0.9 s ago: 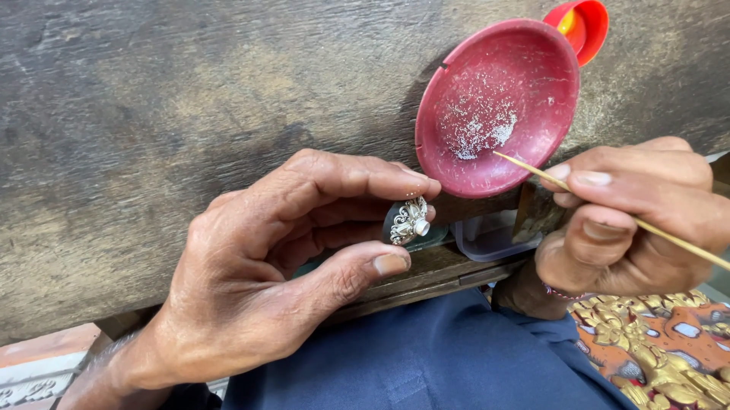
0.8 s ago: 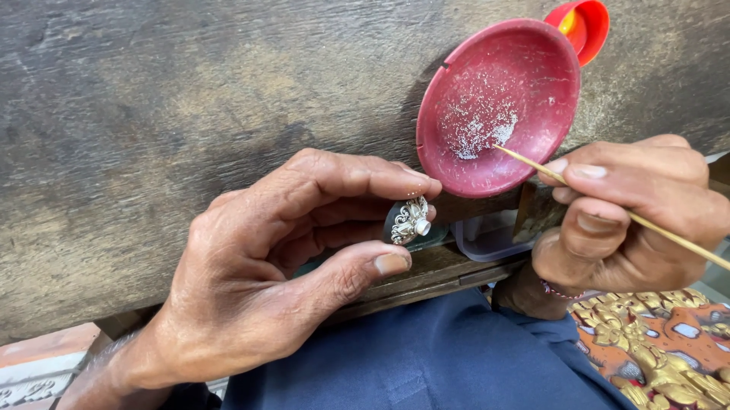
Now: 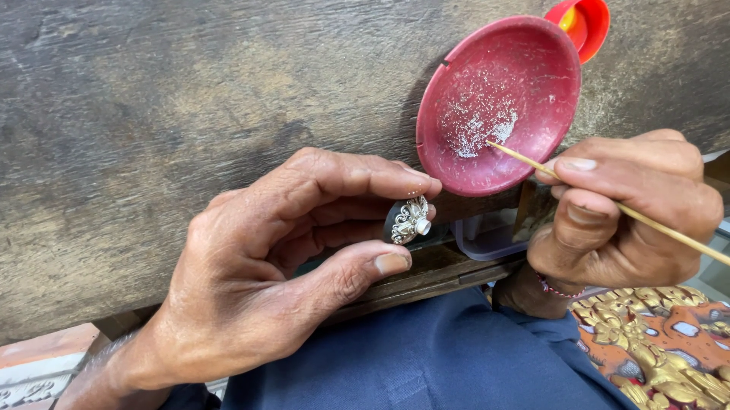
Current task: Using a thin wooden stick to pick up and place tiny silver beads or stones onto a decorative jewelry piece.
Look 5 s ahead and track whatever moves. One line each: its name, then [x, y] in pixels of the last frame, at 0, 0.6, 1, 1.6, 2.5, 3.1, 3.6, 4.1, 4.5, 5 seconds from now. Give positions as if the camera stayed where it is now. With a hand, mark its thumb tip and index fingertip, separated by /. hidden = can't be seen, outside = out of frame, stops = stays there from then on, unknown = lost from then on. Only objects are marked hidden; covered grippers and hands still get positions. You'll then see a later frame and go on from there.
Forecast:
thin wooden stick: [616, 204] [620, 204] [634, 215] [585, 274] [579, 277] [577, 277] [568, 272] stops
silver filigree jewelry piece on dark base: [407, 220] [410, 221] [415, 229] [412, 268] [413, 273] stops
left hand: [398, 261]/[415, 188] [402, 264]/[415, 189] [402, 268]/[423, 195] [402, 312]/[439, 223] [403, 307]/[445, 227] [406, 305]/[445, 229] [403, 308]/[443, 228] [404, 307]/[445, 230] [407, 303]/[447, 224] [405, 307]/[448, 230]
right hand: [593, 192]/[575, 169] [602, 192]/[583, 169] [652, 222]/[607, 191] [577, 274]/[576, 249] [553, 273]/[550, 247] [554, 273]/[549, 241] [556, 273]/[549, 241] [555, 279]/[549, 238] [557, 272]/[551, 234] [562, 282]/[549, 235]

